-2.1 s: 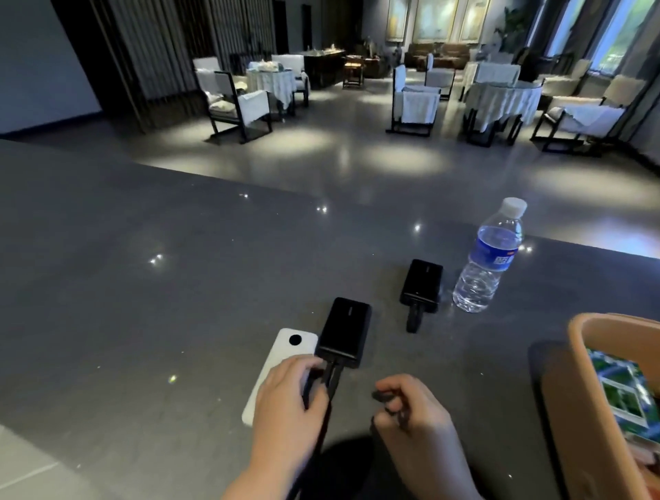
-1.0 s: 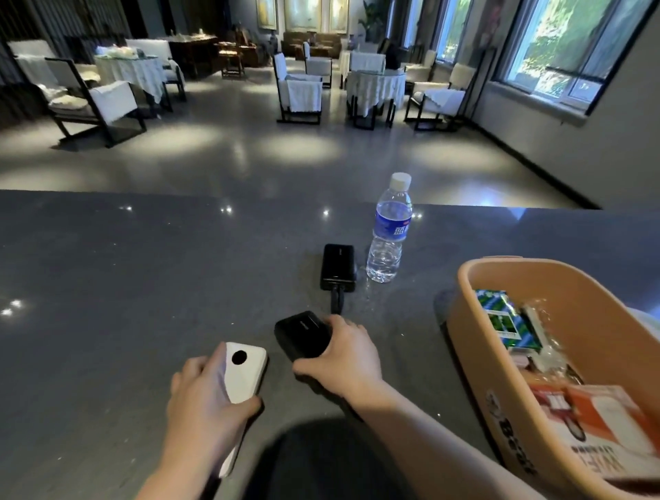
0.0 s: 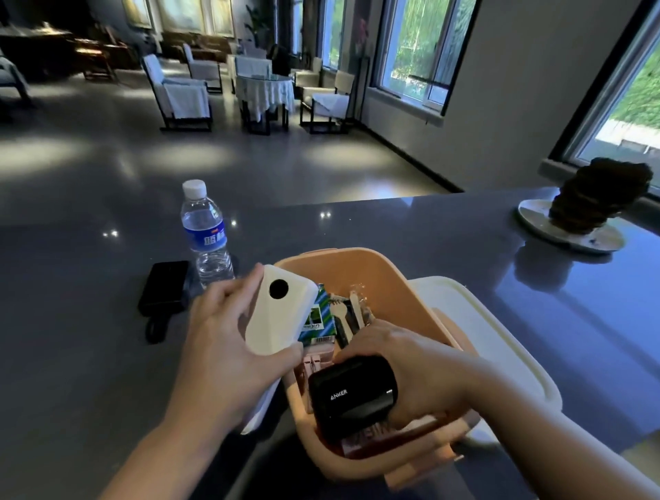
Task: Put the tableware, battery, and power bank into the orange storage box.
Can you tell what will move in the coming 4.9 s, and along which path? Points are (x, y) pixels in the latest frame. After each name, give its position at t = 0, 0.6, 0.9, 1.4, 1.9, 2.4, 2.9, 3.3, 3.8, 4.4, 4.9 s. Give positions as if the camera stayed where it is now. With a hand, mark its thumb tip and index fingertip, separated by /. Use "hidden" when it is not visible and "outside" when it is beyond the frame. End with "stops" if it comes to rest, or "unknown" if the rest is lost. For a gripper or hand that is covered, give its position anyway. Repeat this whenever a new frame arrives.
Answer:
white power bank: (272, 335) (294, 343) (338, 330) (384, 336) (372, 348) (378, 362) (364, 403) (373, 393) stops
black power bank with strap: (354, 395) (353, 415) (368, 416) (368, 416) (368, 416) (368, 416) (368, 416) hidden hidden hidden hidden
black power bank with strap: (165, 288) (165, 288) (165, 288) (165, 288) (165, 288) (165, 288) (165, 288) (165, 288) (165, 288) (160, 292) (206, 272)
left hand: (299, 356)/(264, 261) (329, 366)/(292, 268) (357, 361)/(347, 262) (423, 343)/(373, 242) (358, 303)/(352, 280) (310, 309)/(309, 293) (310, 328)/(303, 294) (216, 313)/(215, 287) (77, 398)/(64, 369) (80, 371)/(71, 343) (203, 256)/(173, 231)
right hand: (368, 422)/(332, 365) (366, 436)/(325, 374) (374, 345)/(367, 314) (412, 301)/(397, 303) (385, 294)/(376, 298) (390, 400)/(361, 318) (382, 426)/(337, 360) (256, 349)/(254, 321) (124, 349)/(157, 318) (135, 315)/(179, 278) (176, 304)/(227, 231)

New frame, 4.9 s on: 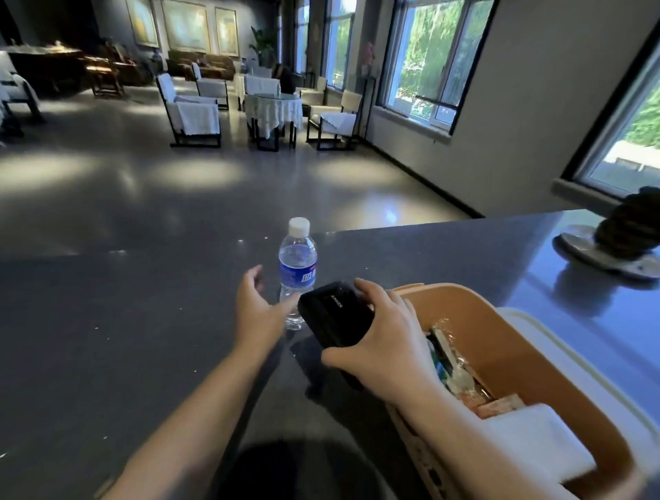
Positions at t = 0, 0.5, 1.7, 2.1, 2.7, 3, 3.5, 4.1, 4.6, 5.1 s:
black power bank with strap: (340, 320) (535, 343) (547, 328) (531, 336) (535, 327) (532, 319) (525, 322) (536, 325) (529, 339) (523, 355)
plastic water bottle: (297, 274) (326, 261) (452, 331) (472, 341) (459, 345) (455, 343) (458, 373) (485, 366) (473, 365) (490, 366)
left hand: (300, 294)/(264, 267) (356, 264)/(320, 244) (461, 314)/(416, 304) (462, 329)/(477, 288) (470, 351)/(467, 316) (498, 350)/(447, 337) (477, 340)/(437, 355) (518, 364)/(469, 332) (495, 369)/(472, 336) (478, 354)/(455, 340)
right hand: (321, 356)/(351, 275) (530, 386)/(535, 306) (543, 369)/(538, 299) (525, 367)/(528, 302) (531, 361)/(533, 294) (526, 349)/(535, 285) (519, 353)/(527, 287) (531, 356)/(537, 291) (524, 369)/(519, 309) (523, 376)/(516, 332)

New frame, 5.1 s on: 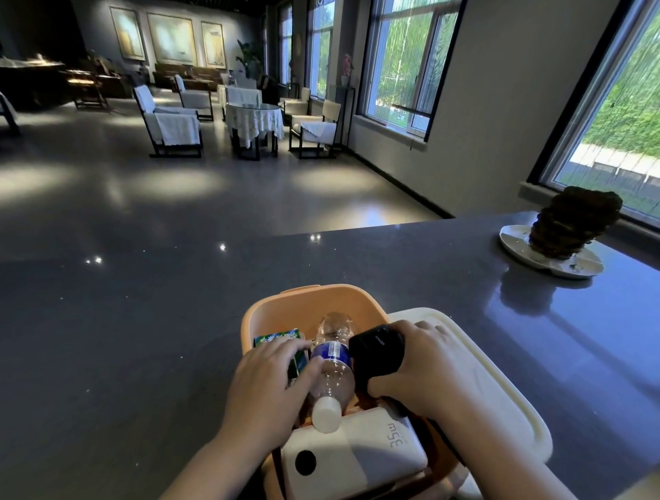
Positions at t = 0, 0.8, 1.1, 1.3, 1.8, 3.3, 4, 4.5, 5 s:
black power bank with strap: (379, 355) (279, 342) (285, 355) (290, 353) (289, 347) (294, 348) (294, 348) hidden hidden
plastic water bottle: (332, 366) (330, 397) (330, 397) (345, 372) (355, 367) (370, 372) (370, 372) hidden hidden
white lid with orange handle: (485, 387) (485, 387) (485, 387) (485, 387) (485, 387) (469, 397) (518, 327) (318, 429) (314, 416)
left hand: (320, 354)/(317, 342) (236, 346)/(243, 324) (248, 338)/(255, 316) (286, 347)/(283, 315) (310, 362)/(306, 326) (299, 366)/(290, 326) (282, 357)/(281, 321) (275, 343)/(279, 308) (295, 322)/(297, 293)
right hand: (372, 376)/(381, 331) (251, 355)/(285, 316) (274, 343)/(293, 320) (316, 329)/(314, 313) (353, 366)/(350, 342) (443, 372)/(445, 359) (478, 288)/(485, 268) (340, 359)/(347, 343) (334, 405)/(351, 370)

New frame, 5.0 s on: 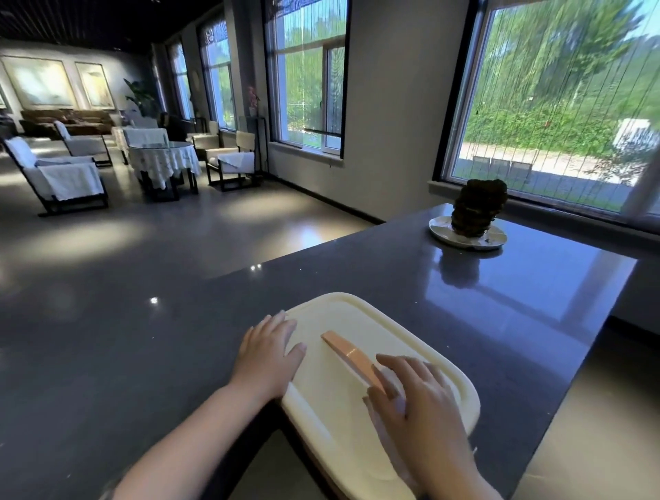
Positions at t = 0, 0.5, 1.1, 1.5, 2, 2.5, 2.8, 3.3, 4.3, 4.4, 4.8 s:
orange storage box: (320, 464) (319, 460) (354, 414) (380, 413) (380, 413) (380, 413) (380, 413) (380, 413) (380, 413) (380, 413) (357, 424)
white lid with orange handle: (373, 390) (366, 381) (347, 342) (345, 344) (346, 343) (345, 342) (347, 343) (365, 335) (363, 336) (363, 336) (351, 343)
left hand: (302, 337)/(294, 313) (294, 328)/(273, 319) (286, 380)/(255, 370) (388, 341)/(373, 309) (409, 326)/(395, 301) (405, 326)/(397, 302) (406, 325)/(397, 303) (273, 352)/(237, 335) (282, 355)/(281, 342) (283, 353)/(278, 339) (292, 336)/(258, 320)
right hand: (368, 389)/(372, 357) (353, 478)/(356, 436) (435, 362)/(416, 340) (414, 339)/(428, 308) (418, 339)/(418, 324) (422, 333)/(432, 337) (415, 334)/(417, 300) (309, 350)/(290, 322) (289, 358)/(269, 331) (289, 355)/(269, 330) (406, 323)/(402, 299)

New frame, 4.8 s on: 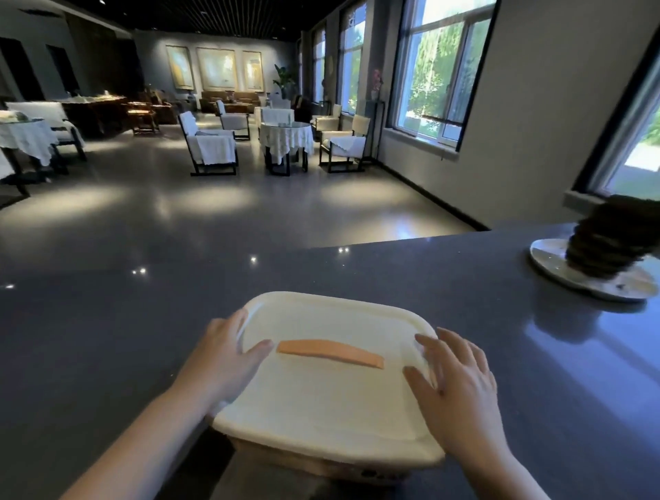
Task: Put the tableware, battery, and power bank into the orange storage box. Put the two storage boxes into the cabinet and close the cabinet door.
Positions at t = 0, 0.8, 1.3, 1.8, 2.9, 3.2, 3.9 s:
orange storage box: (320, 466) (301, 496) outside hidden hidden hidden hidden
white lid with orange handle: (330, 371) (330, 404) outside hidden hidden hidden hidden
left hand: (270, 339)/(247, 310) (273, 354)/(269, 312) outside/(427, 459) unknown
right hand: (409, 371)/(415, 338) (436, 424)/(450, 392) unknown

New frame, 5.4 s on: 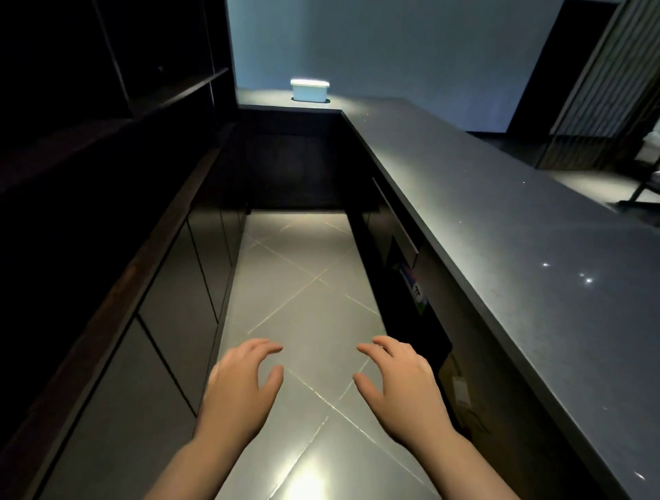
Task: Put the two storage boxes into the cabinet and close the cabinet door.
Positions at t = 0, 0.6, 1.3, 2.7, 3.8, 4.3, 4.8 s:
left hand: (279, 364)/(284, 346) (325, 214)/(326, 206) (295, 151)/(296, 146) (290, 103)/(291, 100) (303, 91)/(303, 88) (297, 80)/(297, 78) (297, 82)/(292, 80)
right hand: (354, 368)/(354, 341) (367, 222)/(366, 210) (324, 158)/(324, 151) (306, 104)/(307, 100) (318, 93)/(318, 89) (319, 84)/(321, 81) (321, 84)/(324, 82)

